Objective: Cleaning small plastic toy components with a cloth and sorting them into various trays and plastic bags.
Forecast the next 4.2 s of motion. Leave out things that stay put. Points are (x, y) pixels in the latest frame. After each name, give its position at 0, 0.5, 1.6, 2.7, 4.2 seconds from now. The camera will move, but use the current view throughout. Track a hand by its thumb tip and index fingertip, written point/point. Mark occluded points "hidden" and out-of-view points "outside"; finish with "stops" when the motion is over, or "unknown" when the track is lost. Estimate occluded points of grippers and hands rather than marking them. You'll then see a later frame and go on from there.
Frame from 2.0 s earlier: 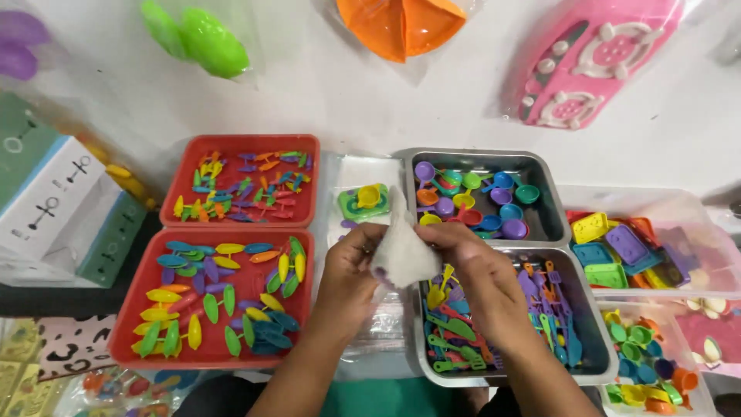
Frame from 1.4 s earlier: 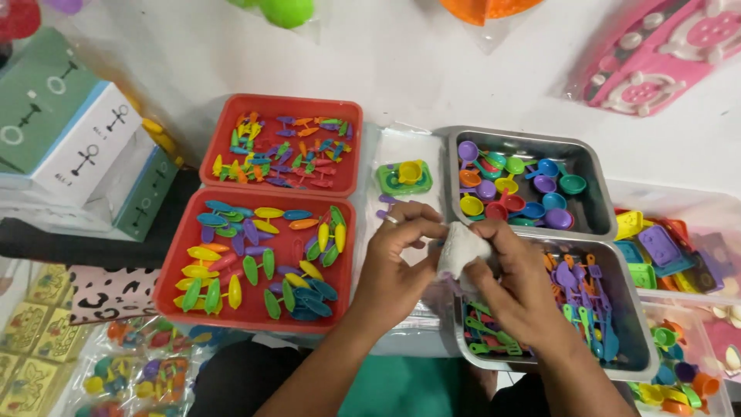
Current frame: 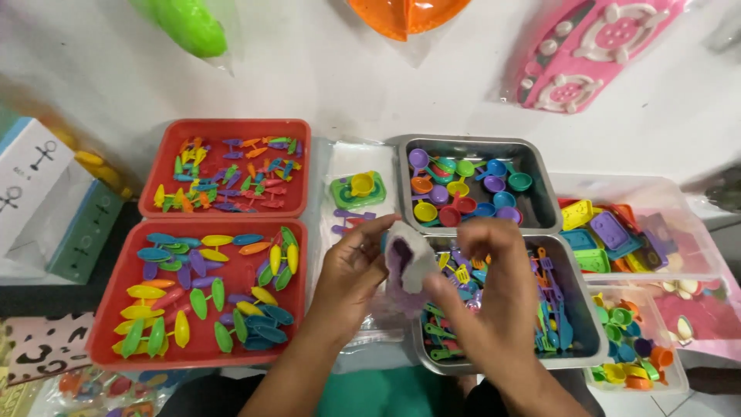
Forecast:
grey cloth with purple edge: (408, 266) (412, 263) (424, 270) (438, 285) (429, 249)
blue plastic toy piece: (383, 242) hidden (409, 251) hidden (412, 243)
left hand: (397, 255)/(398, 219) (392, 253)/(391, 215) (410, 268)/(404, 232) (416, 287)/(422, 258) (411, 263)/(409, 245)

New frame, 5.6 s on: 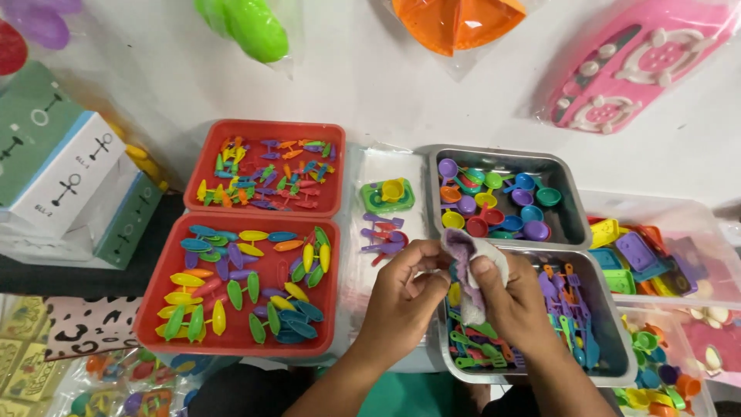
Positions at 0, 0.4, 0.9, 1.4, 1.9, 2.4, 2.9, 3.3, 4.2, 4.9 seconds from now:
grey cloth with purple edge: (475, 269) (462, 258) (524, 235) (500, 249) (459, 311) (465, 167) (433, 156) stops
blue plastic toy piece: hidden (430, 248) (406, 247) (365, 221) stops
clear plastic bag: hidden hidden hidden hidden hidden hidden (386, 284) (389, 298) (398, 281) (301, 291)
clear plastic bag: hidden hidden hidden hidden hidden hidden hidden hidden (403, 291) (397, 305)
red toy pan: (396, 241) (396, 241) (396, 241) (396, 241) (396, 241) (396, 241) (383, 250) (391, 223) stops
left hand: (446, 281)/(456, 254) (445, 260)/(440, 235) (405, 256)/(406, 235) (498, 278)/(447, 216) (430, 306)/(437, 285) (396, 303)/(404, 283) (395, 317)/(393, 318) (381, 281)/(388, 279) (376, 278)/(388, 276) (309, 270)/(338, 268)
right hand: (475, 264)/(465, 280) (468, 253)/(457, 259) (592, 227)/(531, 211) (515, 233)/(502, 227) (472, 307)/(454, 268) (486, 146)/(478, 138) (394, 272)/(386, 264) (394, 281)/(398, 271) (390, 257)/(387, 247) (400, 240)/(369, 236)

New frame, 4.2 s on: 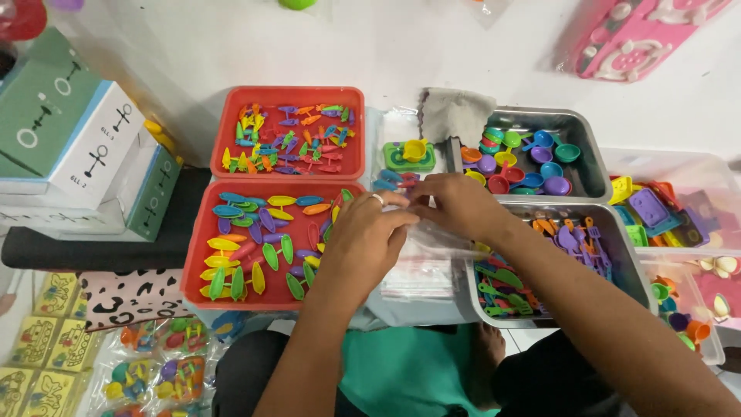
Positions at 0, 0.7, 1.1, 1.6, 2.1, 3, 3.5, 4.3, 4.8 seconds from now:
green toy stove: (409, 156) (409, 156) (409, 156) (409, 156) (413, 148) (452, 119) (461, 203) (502, 188) (534, 179)
clear plastic bag: (426, 232) (343, 231) (370, 172) (380, 184) (387, 206) (391, 220) (411, 219) (424, 239) (429, 252)
clear plastic bag: (431, 241) (428, 250) (428, 256) (420, 259) (413, 258) (413, 258) hidden hidden hidden
left hand: (406, 227)/(417, 225) (351, 208)/(375, 210) (319, 178)/(395, 149) (370, 180)/(372, 163) (380, 187)/(386, 180) (372, 185)/(379, 180) (431, 205)/(429, 194) (420, 208)/(437, 198) (440, 224)/(451, 208)
right hand: (416, 211)/(413, 202) (432, 185)/(397, 188) (432, 233)/(435, 221) (443, 307)/(424, 279) (436, 170)/(426, 117) (456, 158)/(471, 81) (454, 227)/(465, 192) (515, 198)/(516, 190) (526, 213)/(536, 169)

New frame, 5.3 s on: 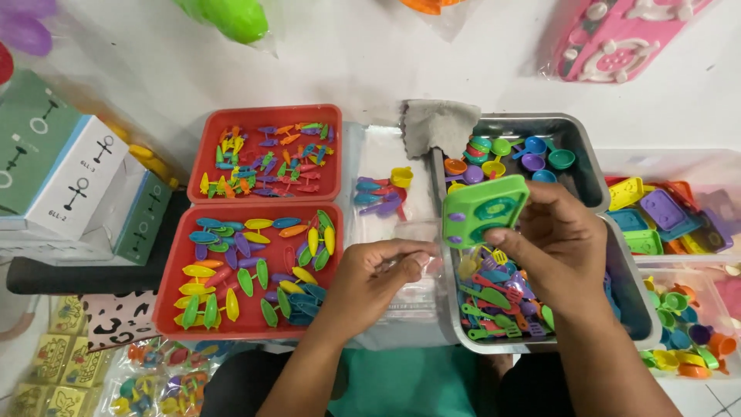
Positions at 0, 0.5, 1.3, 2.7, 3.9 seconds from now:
green toy stove: (484, 212) (467, 212) (459, 229) (445, 227) (432, 249)
clear plastic bag: (415, 284) (428, 287) (422, 281) (428, 279) (432, 277)
left hand: (420, 268)/(432, 250) (431, 271)/(443, 268) (424, 270)/(439, 265) (422, 267)/(435, 262) (428, 273)/(435, 271)
right hand: (491, 241)/(509, 190) (480, 241)/(498, 190) (479, 254)/(491, 194) (469, 247)/(474, 209) (443, 274)/(432, 228)

